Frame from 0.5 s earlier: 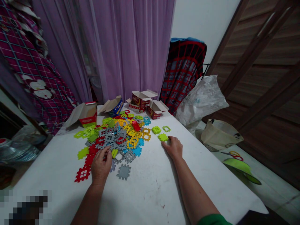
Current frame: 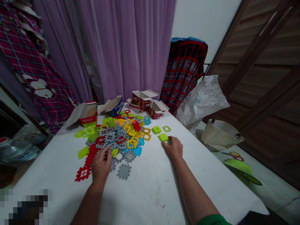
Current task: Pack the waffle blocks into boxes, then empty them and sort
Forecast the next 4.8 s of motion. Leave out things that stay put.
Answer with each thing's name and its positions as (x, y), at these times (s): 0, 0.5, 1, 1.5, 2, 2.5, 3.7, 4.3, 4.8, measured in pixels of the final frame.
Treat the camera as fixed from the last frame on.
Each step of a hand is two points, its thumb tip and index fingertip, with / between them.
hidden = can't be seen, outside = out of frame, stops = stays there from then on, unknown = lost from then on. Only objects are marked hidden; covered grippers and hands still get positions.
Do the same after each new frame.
yellow waffle frame block: (132, 144) (132, 144) (132, 144) (131, 144) (145, 144) (144, 144) (155, 140) (179, 140) (176, 140)
right hand: (164, 142)/(169, 138) (166, 140)/(170, 138) (144, 146)/(143, 143) (135, 148)/(132, 144) (149, 142)/(149, 139) (145, 150)/(146, 143) (156, 143)/(159, 142) (184, 144)/(183, 143) (177, 142)/(180, 140)

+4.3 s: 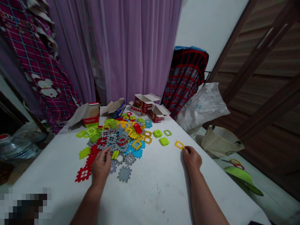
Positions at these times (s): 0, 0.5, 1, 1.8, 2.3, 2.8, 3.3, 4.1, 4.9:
yellow waffle frame block: (180, 145) (176, 144) (175, 140) (179, 133) (176, 130) (174, 127) stops
right hand: (184, 148)/(183, 148) (178, 147)/(181, 145) (175, 143)/(178, 142) (179, 136)/(183, 135) (176, 133)/(179, 131) (175, 129)/(177, 129) (167, 136)/(169, 134) (157, 136)/(163, 130) (157, 137)/(164, 133)

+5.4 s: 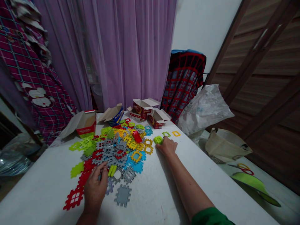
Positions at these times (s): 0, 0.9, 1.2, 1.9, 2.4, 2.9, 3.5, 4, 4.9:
lime green solid waffle block: hidden hidden (166, 150) (172, 146) (171, 142) (161, 143) stops
right hand: (158, 144)/(164, 140) (156, 138)/(163, 134) (168, 142)/(169, 143) (172, 150)/(177, 145) (171, 145)/(176, 140) (159, 147)/(165, 141) (165, 147)/(165, 143) (164, 148)/(165, 142) (139, 164)/(136, 160)

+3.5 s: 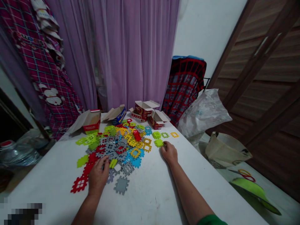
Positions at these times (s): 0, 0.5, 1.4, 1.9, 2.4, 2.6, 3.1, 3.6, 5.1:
yellow waffle frame block: (135, 153) (135, 153) (134, 155) (150, 152) (154, 155) (154, 155) (163, 154) (162, 154) (175, 134)
right hand: (163, 147)/(163, 143) (162, 147)/(163, 142) (137, 160)/(135, 156) (153, 150)/(152, 151) (159, 160)/(159, 153) (156, 160)/(157, 153) (165, 156)/(166, 155) (166, 158)/(166, 153) (177, 137)/(177, 137)

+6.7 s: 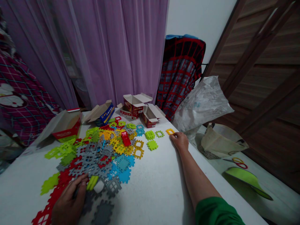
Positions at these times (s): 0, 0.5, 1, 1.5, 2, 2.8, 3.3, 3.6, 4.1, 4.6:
yellow waffle frame block: hidden hidden (129, 152) (130, 151) (130, 151) (137, 158) (137, 157) (137, 157) (159, 146) (172, 133)
right hand: (171, 135)/(172, 136) (174, 135)/(175, 136) (139, 151)/(140, 152) (122, 156)/(122, 153) (136, 153)/(135, 153) (144, 163)/(142, 157) (137, 165)/(143, 161) (138, 163)/(142, 160) (161, 152)/(164, 149) (174, 136)/(177, 135)

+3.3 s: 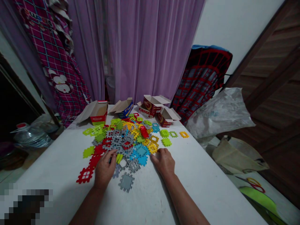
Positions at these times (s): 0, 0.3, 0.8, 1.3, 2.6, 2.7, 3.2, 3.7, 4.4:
yellow waffle frame block: (153, 148) (153, 147) (174, 143) (186, 135) stops
right hand: (153, 154)/(157, 152) (153, 153)/(157, 152) (174, 148)/(177, 147) (188, 138)/(191, 138) (186, 136)/(188, 137) (185, 136)/(188, 137) (188, 139)/(187, 139) (139, 141)/(141, 137) (134, 139)/(138, 136)

